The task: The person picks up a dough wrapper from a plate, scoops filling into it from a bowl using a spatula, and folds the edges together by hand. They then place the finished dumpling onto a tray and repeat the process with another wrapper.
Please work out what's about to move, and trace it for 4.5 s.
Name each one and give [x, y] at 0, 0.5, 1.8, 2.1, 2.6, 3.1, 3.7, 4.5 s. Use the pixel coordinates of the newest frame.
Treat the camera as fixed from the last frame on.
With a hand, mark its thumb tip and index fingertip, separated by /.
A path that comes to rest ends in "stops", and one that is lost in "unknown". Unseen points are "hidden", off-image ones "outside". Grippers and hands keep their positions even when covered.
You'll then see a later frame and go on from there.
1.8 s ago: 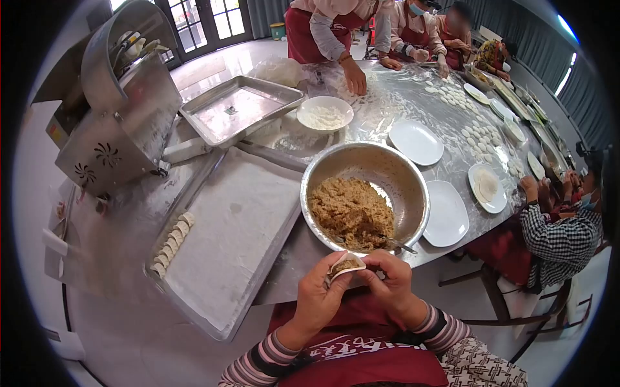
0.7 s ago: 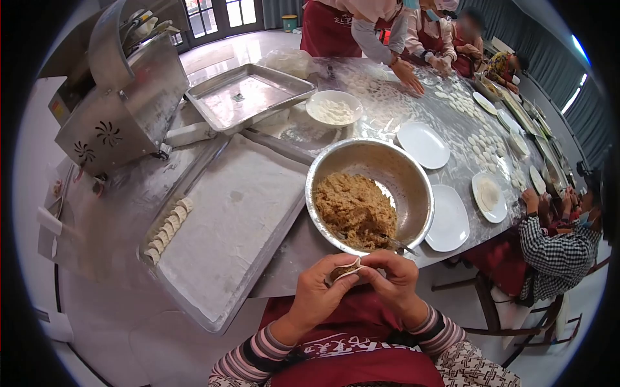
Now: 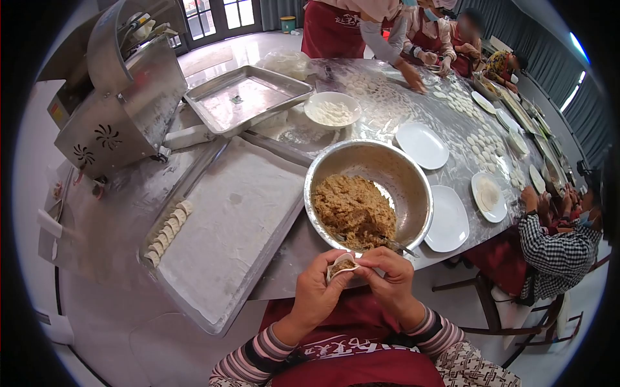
left hand: [351, 272]/[346, 254] [355, 276]/[351, 254] [347, 271]/[347, 248] [349, 273]/[344, 245] [342, 274]/[347, 243] [352, 278]/[347, 243] [355, 280]/[354, 245] [350, 284]/[357, 271]
right hand: [358, 270]/[360, 261] [360, 270]/[364, 265] [356, 268]/[361, 260] [353, 273]/[363, 266] [356, 271]/[360, 264] [353, 269]/[361, 262] [351, 276]/[356, 271] [337, 289]/[327, 272]

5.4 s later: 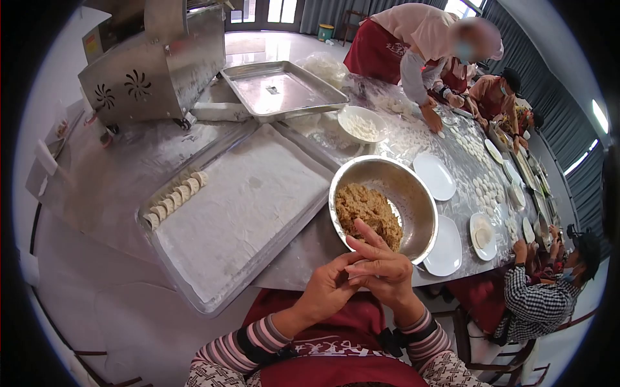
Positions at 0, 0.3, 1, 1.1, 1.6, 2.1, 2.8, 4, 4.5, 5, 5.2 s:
crescent dumpling: hidden hidden [357, 264] [358, 263] [363, 261] [367, 261] [369, 267] [286, 274] [214, 255] [221, 169] [213, 166]
left hand: [364, 279]/[366, 254] [362, 278]/[365, 253] [365, 274]/[366, 248] [365, 272]/[366, 248] [372, 271]/[373, 244] [378, 272]/[376, 247] [343, 237]/[380, 247] [254, 233]/[307, 241] [183, 222]/[229, 226] [128, 213]/[125, 209] [133, 215]/[126, 207]
right hand: [349, 283]/[348, 267] [348, 283]/[346, 272] [357, 275]/[358, 259] [357, 277]/[358, 261] [362, 272]/[366, 255] [370, 269]/[377, 250] [372, 282]/[372, 254] [291, 283]/[280, 265] [225, 258]/[206, 241] [216, 169]/[219, 168] [211, 168]/[218, 166]

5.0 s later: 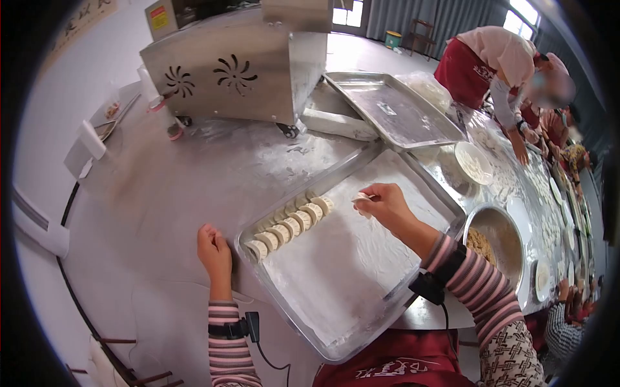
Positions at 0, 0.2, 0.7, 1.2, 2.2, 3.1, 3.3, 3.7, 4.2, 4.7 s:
crescent dumpling: [363, 204] [345, 195] [330, 197] [331, 195] [338, 197] stops
left hand: [215, 231]/[211, 225] [224, 236]/[214, 224] [229, 237]/[217, 225] [228, 237]/[216, 225] [293, 309]/[281, 294] [507, 315]/[513, 309] [503, 315]/[510, 308] [496, 315]/[502, 306] [493, 314]/[497, 306] [498, 314]/[502, 309]
right hand: [357, 203]/[357, 200] [343, 197]/[347, 194] [336, 193]/[339, 192] [334, 195]/[341, 190] [535, 308]/[535, 301] [527, 310]/[531, 306] [529, 299]/[540, 293] [531, 282]/[546, 280] [531, 279]/[544, 272] [541, 274]/[541, 270]

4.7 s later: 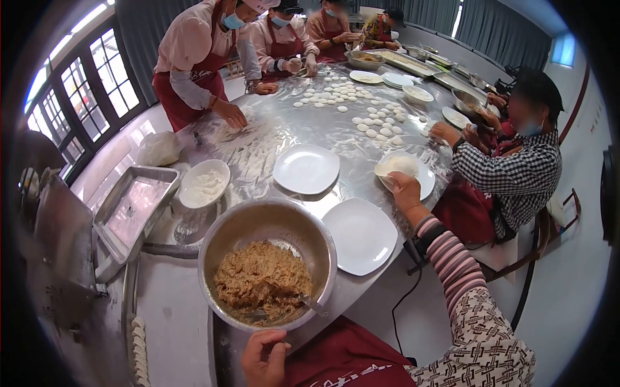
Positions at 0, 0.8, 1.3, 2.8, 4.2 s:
small stack of dough wrappers: [387, 172] [366, 223] [357, 250] [351, 250] [351, 250]
metal filling spatula: [312, 304] [312, 304] [312, 304] [296, 305] [287, 300]
left hand: [281, 344]/[283, 334] [268, 359]/[271, 351] [262, 365]/[267, 357] [221, 349]/[224, 340] [224, 346]/[231, 336]
right hand: [391, 180]/[388, 176] [370, 210]/[370, 200] [368, 242]/[362, 234] [296, 311]/[293, 308] [285, 297]/[285, 298]

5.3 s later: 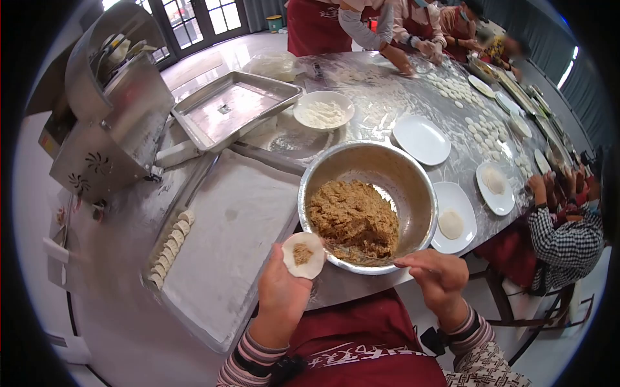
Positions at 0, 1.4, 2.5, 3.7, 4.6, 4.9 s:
round dough wrapper: [303, 255] [297, 271] [327, 252] [295, 263] [314, 252] [321, 251]
metal filling spatula: [386, 260] [373, 250] [344, 279] [360, 246] [375, 262] [338, 287]
left hand: [273, 241]/[306, 233] [275, 259]/[295, 250] [298, 239]/[326, 230] [264, 253]/[290, 241] [286, 239]/[311, 229] [288, 240]/[319, 230]
right hand: [408, 271]/[408, 264] [387, 248]/[383, 249] [371, 311]/[369, 304] [367, 250]/[365, 244] [391, 266]/[387, 255] [368, 316]/[365, 308]

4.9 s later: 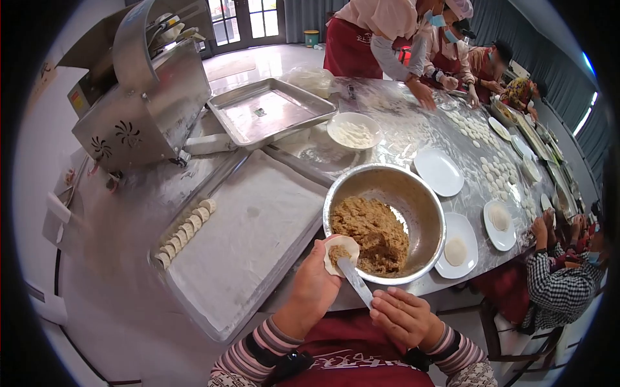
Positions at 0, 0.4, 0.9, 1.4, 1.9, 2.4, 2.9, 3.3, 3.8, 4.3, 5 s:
round dough wrapper: [341, 254] [341, 259] [344, 267] [346, 267] [337, 254] [334, 260] [358, 276] [363, 281] [359, 283] [354, 284] [350, 280]
metal filling spatula: [358, 283] [379, 279] [393, 257] [381, 264] [353, 274] [427, 249] [412, 258] [418, 261] stops
left hand: [313, 239]/[342, 236] [314, 240]/[343, 239] [321, 242]/[354, 246] [321, 242]/[357, 248] [307, 238]/[340, 233] [306, 242]/[337, 238] [333, 256]/[364, 255] [336, 259]/[369, 260] [370, 292]/[370, 269] [360, 287]/[352, 260] [355, 287]/[351, 267]
right hand: [376, 317]/[375, 309] [401, 301]/[402, 294] [428, 245]/[420, 245] [416, 248]/[408, 251] [373, 307]/[368, 300] [447, 259]/[447, 254] [426, 259]/[428, 259] [381, 299]/[383, 291] [370, 282]/[376, 275] [364, 289]/[360, 281] [363, 293]/[378, 263]

